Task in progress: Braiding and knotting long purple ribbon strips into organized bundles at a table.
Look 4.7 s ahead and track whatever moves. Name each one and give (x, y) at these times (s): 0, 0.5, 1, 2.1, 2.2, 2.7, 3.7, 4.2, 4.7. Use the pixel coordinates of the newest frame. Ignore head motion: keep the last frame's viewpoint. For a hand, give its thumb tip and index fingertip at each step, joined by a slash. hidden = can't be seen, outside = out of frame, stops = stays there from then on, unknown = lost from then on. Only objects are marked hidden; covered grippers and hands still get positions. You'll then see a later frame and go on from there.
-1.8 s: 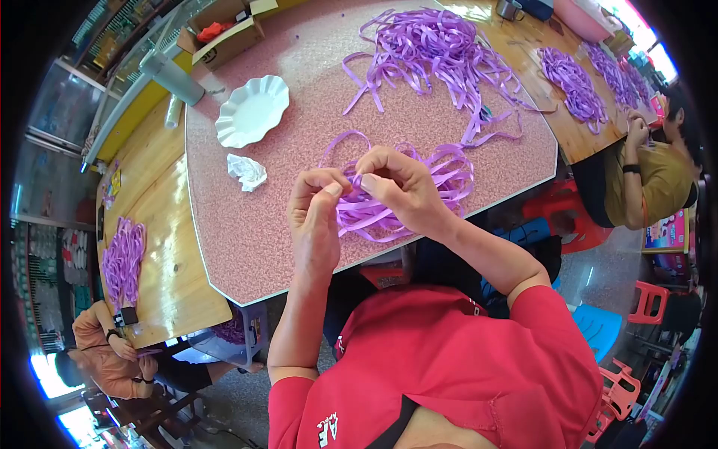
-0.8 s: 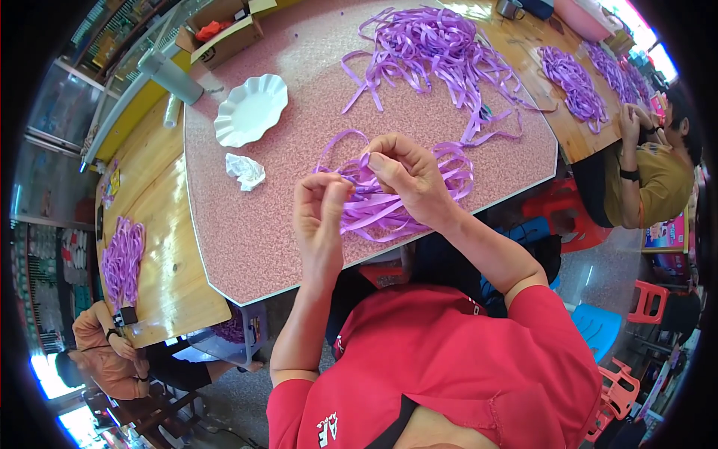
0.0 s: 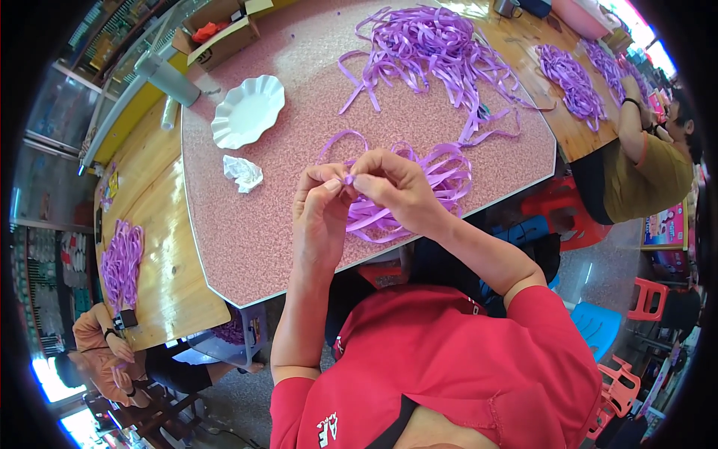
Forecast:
left hand: (333, 183)/(332, 180) (335, 190)/(336, 179) (342, 184)/(340, 176) (350, 184)/(347, 179) (350, 184)/(345, 175) (352, 183)/(337, 176) (337, 181)/(333, 175) (340, 179)/(337, 173) (345, 178)/(340, 175)

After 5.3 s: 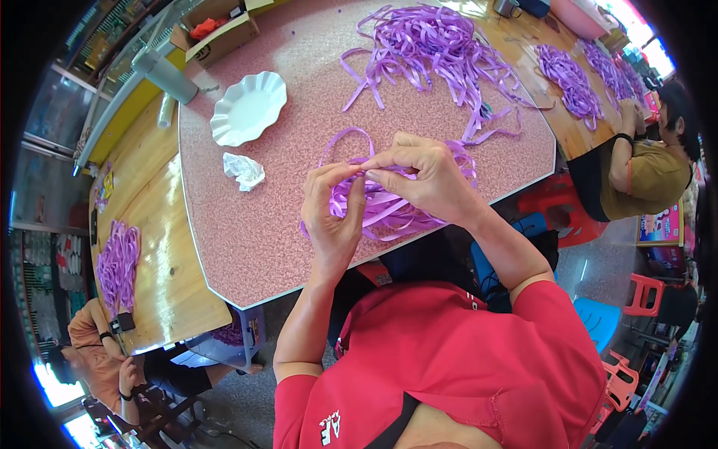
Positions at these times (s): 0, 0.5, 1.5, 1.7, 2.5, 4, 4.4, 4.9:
purple ribbon strip: (361, 173) (365, 174) (366, 207) (359, 203) (390, 168) (370, 164) (362, 171) (363, 193)
left hand: (358, 181)/(352, 170) (363, 183)/(356, 177) (352, 218)/(349, 212) (349, 214)/(347, 212) (321, 201)/(318, 206) (185, 232)/(192, 236) (162, 227)/(157, 221) (459, 212)/(454, 166)
right hand: (378, 176)/(368, 164) (378, 178)/(370, 167) (386, 201)/(387, 198) (382, 201)/(384, 198) (452, 139)/(449, 132) (513, 136)/(511, 137) (507, 133)/(500, 128) (480, 170)/(464, 153)

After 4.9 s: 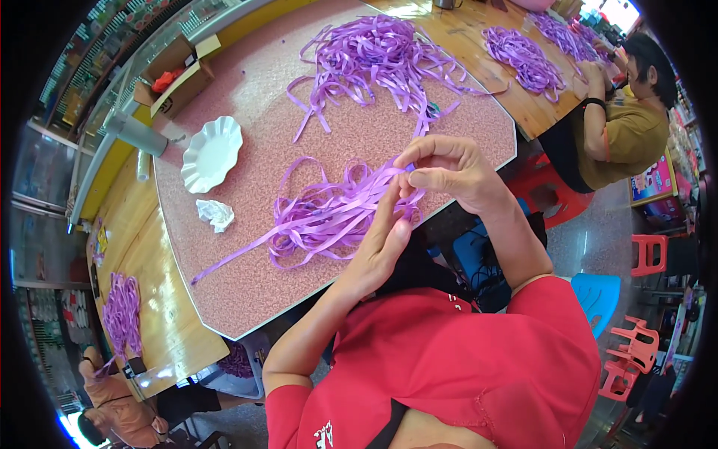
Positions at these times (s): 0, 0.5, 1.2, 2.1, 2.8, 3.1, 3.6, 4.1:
purple ribbon strip: (309, 221) (336, 181) (337, 197) (308, 210) (314, 203) (318, 209) (310, 209) (315, 213)
left hand: (404, 222)/(398, 176) (290, 190)/(309, 166) (208, 238)/(216, 218) (311, 216)/(309, 209) (308, 214)/(310, 201) (307, 214)/(309, 202) (309, 216)/(305, 206) (315, 218)/(309, 214)
right hand: (416, 176)/(397, 163) (427, 165)/(410, 151) (518, 105)/(507, 89) (314, 217)/(303, 208) (324, 199)/(310, 194) (333, 191)/(316, 175) (325, 209)/(312, 198) (326, 212)/(315, 206)

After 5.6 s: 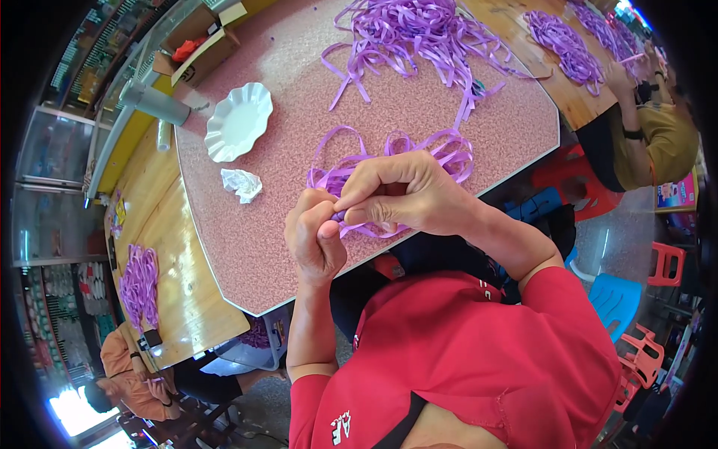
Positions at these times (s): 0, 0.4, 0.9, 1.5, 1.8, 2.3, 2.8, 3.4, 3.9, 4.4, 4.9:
purple ribbon strip: (340, 217) (334, 214) (347, 214) (359, 189) hidden hidden hidden hidden hidden hidden hidden
purple ribbon strip: hidden hidden hidden hidden (463, 89) (447, 90) (475, 120) (388, 148) (379, 143) (383, 144) (367, 155)
left hand: (340, 220)/(333, 206) (335, 214)/(328, 208) (315, 193)/(339, 195) (358, 194)/(352, 181) (362, 200)/(357, 187) (363, 198)/(358, 188) (374, 168)/(369, 160) (309, 151)/(347, 162) (258, 129)/(246, 122) (237, 130)/(231, 123) (325, 127)/(370, 158)
right hand: (354, 217)/(341, 209) (352, 219)/(346, 212) (346, 197)/(334, 188) (458, 67)/(456, 62) (465, 84)/(461, 80) (469, 88)/(469, 86) (399, 159)/(393, 148) (390, 173)/(383, 165) (403, 136)/(397, 128) (411, 137)/(404, 128) (397, 145)/(388, 134)

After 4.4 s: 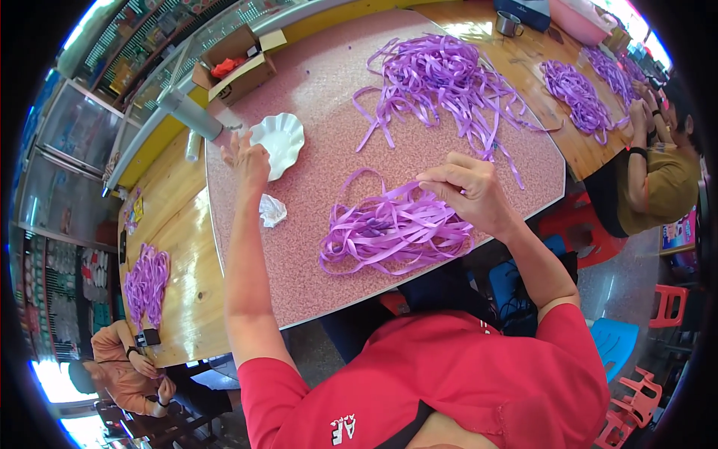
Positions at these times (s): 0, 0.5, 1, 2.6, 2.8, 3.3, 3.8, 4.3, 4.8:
purple ribbon strip: (404, 189) (388, 197) (392, 196) (387, 213) (388, 210) (384, 205) (387, 198) stops
left hand: (266, 155)/(260, 147) (355, 168)/(390, 200) (370, 189)/(375, 212) (372, 197)/(384, 195) (374, 205)/(382, 197) (381, 214)/(374, 208) (379, 207)/(379, 202) (382, 208)/(369, 194) (378, 203)/(376, 198)
right hand: (428, 184)/(423, 175) (416, 190)/(409, 180) (416, 197)/(411, 187) (394, 216)/(392, 208) (396, 212)/(395, 204) (397, 213)/(392, 207) (395, 198)/(389, 193) (394, 198)/(388, 203) (394, 198)/(387, 202)

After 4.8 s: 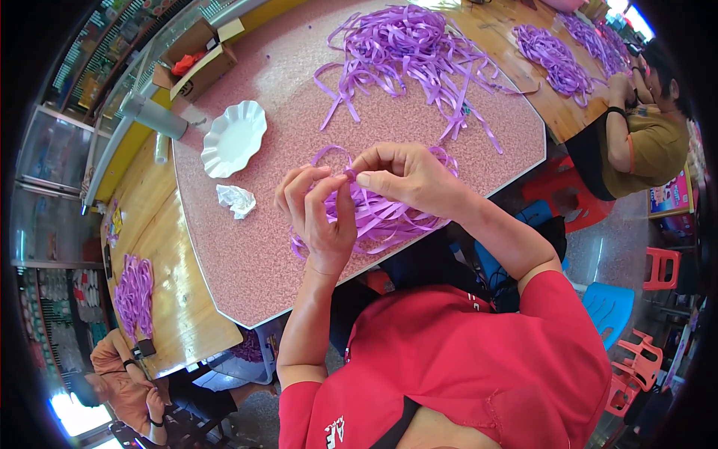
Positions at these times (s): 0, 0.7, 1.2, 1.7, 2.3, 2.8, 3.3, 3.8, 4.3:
purple ribbon strip: (350, 175) (357, 178) (359, 180) (366, 196) (364, 211) (362, 205) stops
left hand: (345, 182)/(340, 177) (355, 183)/(346, 178) (355, 185)/(347, 176) (361, 203)/(359, 194) (354, 232)/(353, 217) (347, 215)/(344, 211) (350, 211)/(344, 207) (351, 210)/(347, 206) (345, 209)/(345, 203)
right hand: (360, 175)/(353, 180) (372, 183)/(365, 173) (374, 184)/(367, 176) (383, 197)/(379, 189) (383, 214)/(379, 213) (384, 202)/(383, 197) stops

